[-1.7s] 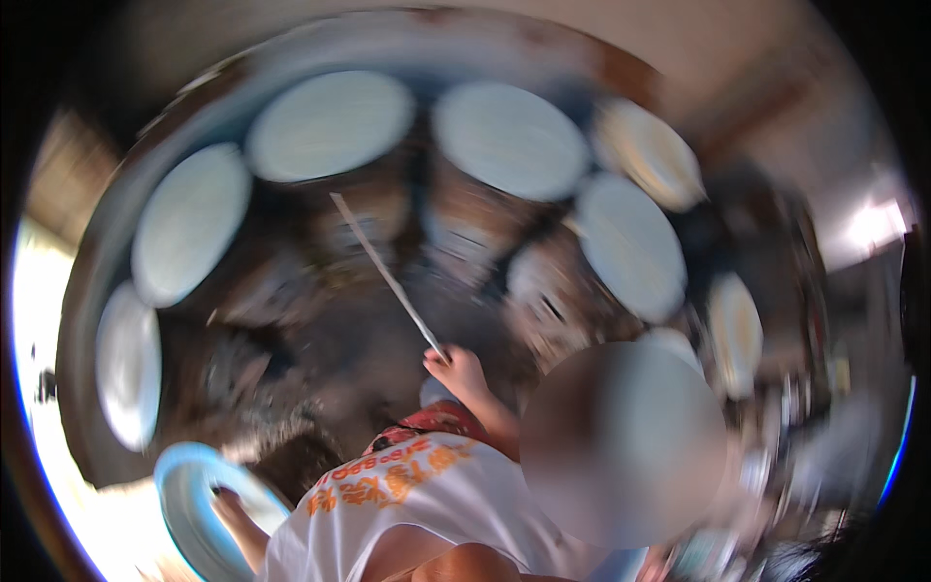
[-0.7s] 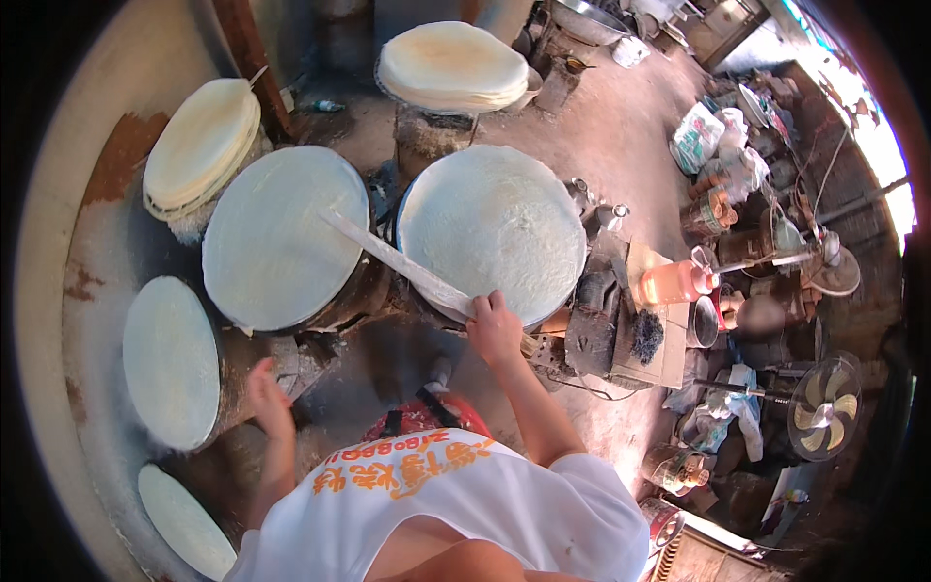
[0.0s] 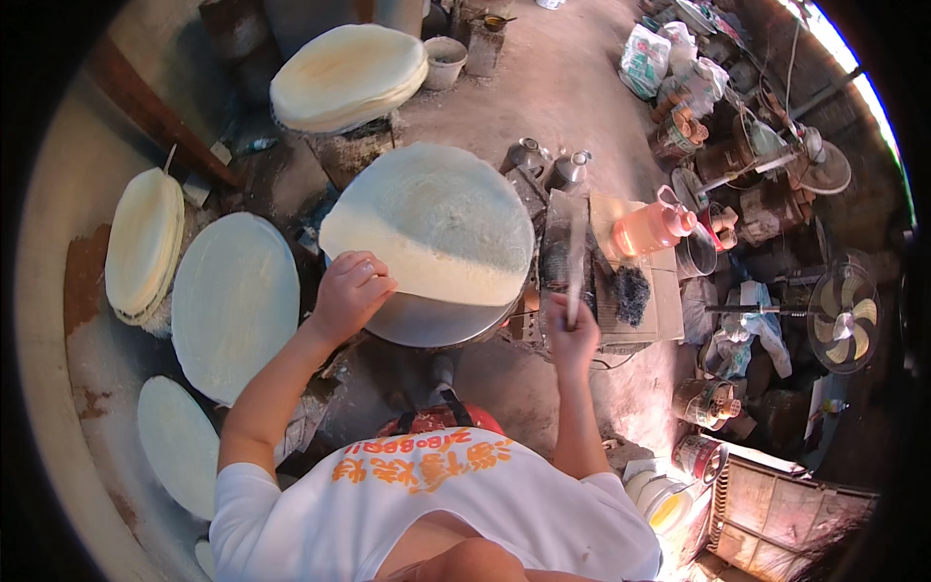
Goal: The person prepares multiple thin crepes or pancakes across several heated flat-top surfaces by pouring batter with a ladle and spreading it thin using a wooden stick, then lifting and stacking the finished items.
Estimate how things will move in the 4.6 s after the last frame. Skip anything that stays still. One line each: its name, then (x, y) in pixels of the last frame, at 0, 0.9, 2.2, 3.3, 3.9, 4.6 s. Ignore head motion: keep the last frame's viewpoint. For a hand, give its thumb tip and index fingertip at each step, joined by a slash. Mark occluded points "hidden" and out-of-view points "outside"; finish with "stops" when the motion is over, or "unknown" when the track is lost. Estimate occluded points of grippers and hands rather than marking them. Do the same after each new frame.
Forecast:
long flat wooden spreading stick: (576, 268) (577, 209) outside outside outside outside
thin round cooked crepe: (429, 226) (337, 58) hidden hidden hidden hidden
left hand: (390, 290)/(389, 283) (284, 94)/(283, 97) outside outside/(549, 581) outside outside
right hand: (547, 308)/(551, 300) (533, 266)/(532, 265) (411, 560)/(394, 568) outside outside outside

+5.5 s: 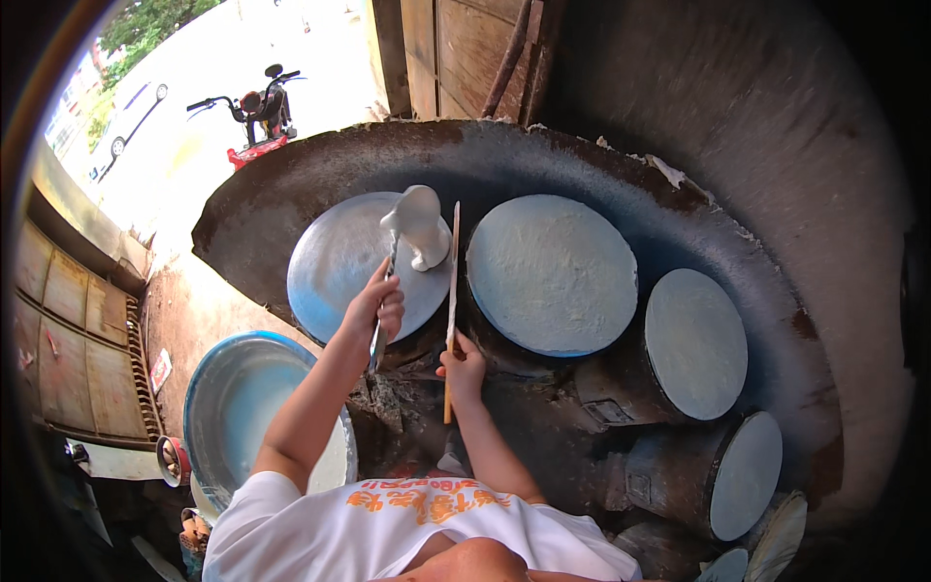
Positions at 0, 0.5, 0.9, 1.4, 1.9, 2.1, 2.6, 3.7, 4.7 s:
long flat wooden spreading stick: (452, 306) (432, 257) (441, 253) (388, 244) (364, 234) (351, 263) (358, 268) (384, 289) (366, 347)
long-handled metal ladle: (393, 262) (367, 232) (321, 238) (301, 288) (286, 272) (276, 271) (250, 290) (318, 358) (207, 390)
left hand: (392, 276)/(398, 255) (378, 243)/(371, 221) (319, 244)/(313, 255) (293, 295)/(290, 316) (282, 306)/(290, 335) (275, 305)/(285, 335) (254, 324)/(269, 351) (339, 378)/(318, 358) (216, 416)/(216, 430)
right hand: (447, 354)/(453, 328) (441, 305)/(441, 289) (437, 317)/(435, 298) (416, 297)/(411, 283) (404, 271)/(400, 269) (408, 280)/(405, 279) (419, 270)/(412, 271) (456, 285)/(438, 280) (361, 377)/(368, 365)

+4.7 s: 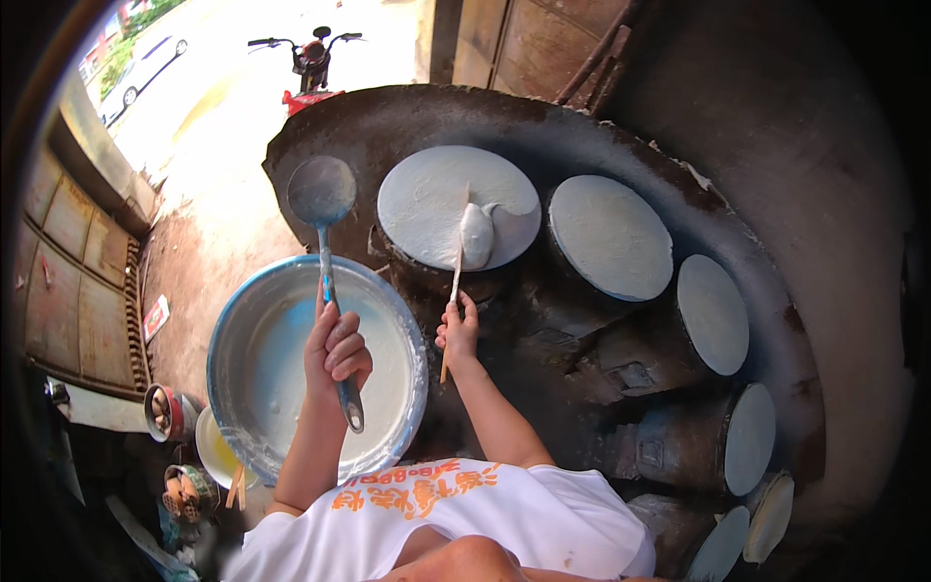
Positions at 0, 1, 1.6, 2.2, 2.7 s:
long flat wooden spreading stick: (457, 276) (506, 249) (521, 250) (477, 233) (480, 292)
long-handled metal ladle: (326, 274) (484, 224) (484, 214) (481, 259) (457, 230)
left hand: (325, 308)/(327, 321) (484, 247)/(475, 222) (487, 212)/(483, 222) (478, 257)/(470, 276) (446, 234)/(443, 254)
right hand: (449, 305)/(454, 296) (533, 278)/(530, 266) (546, 291)/(542, 285) (515, 295)/(517, 278) (503, 325)/(503, 312)

